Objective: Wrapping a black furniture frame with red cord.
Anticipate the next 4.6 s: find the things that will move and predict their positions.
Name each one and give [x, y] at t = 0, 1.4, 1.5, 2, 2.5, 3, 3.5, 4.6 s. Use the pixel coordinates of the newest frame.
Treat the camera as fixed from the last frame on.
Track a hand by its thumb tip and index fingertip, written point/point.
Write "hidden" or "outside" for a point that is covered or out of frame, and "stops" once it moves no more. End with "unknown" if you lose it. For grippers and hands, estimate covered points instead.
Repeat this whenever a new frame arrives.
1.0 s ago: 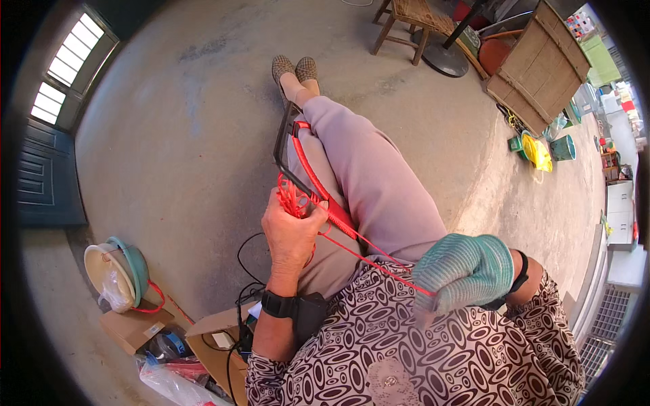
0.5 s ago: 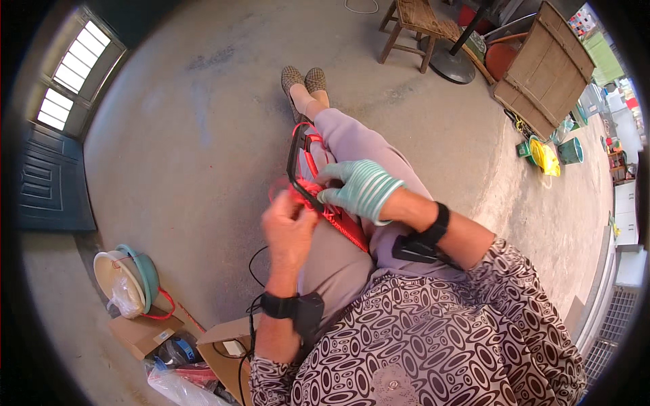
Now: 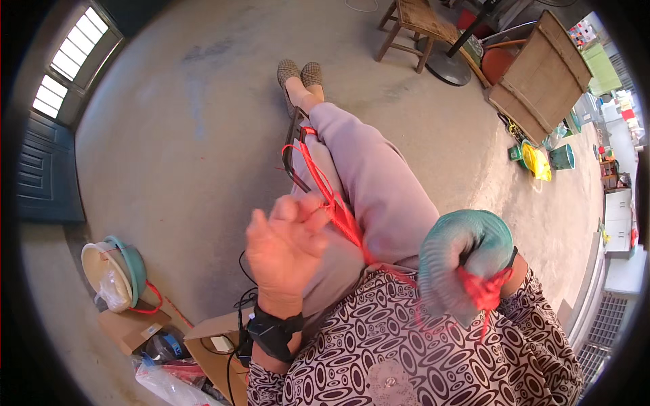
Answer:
bundle of red cord: [481, 288] [333, 159] [315, 168] [322, 190] [217, 235] [247, 247] [280, 210] [383, 197]
left hand: [260, 211]/[295, 210] [303, 203]/[305, 186] [316, 201]/[320, 188] [309, 199]/[315, 192] [191, 227]/[212, 201] [268, 231]/[265, 226] [294, 207]/[287, 196] [269, 236]/[291, 234]
right hand: [464, 266]/[431, 277] [335, 166]/[339, 152] [323, 178]/[324, 162] [344, 186]/[333, 161] [326, 162]/[331, 117] [375, 272]/[365, 263] [396, 239]/[388, 229] [375, 196]/[366, 199]

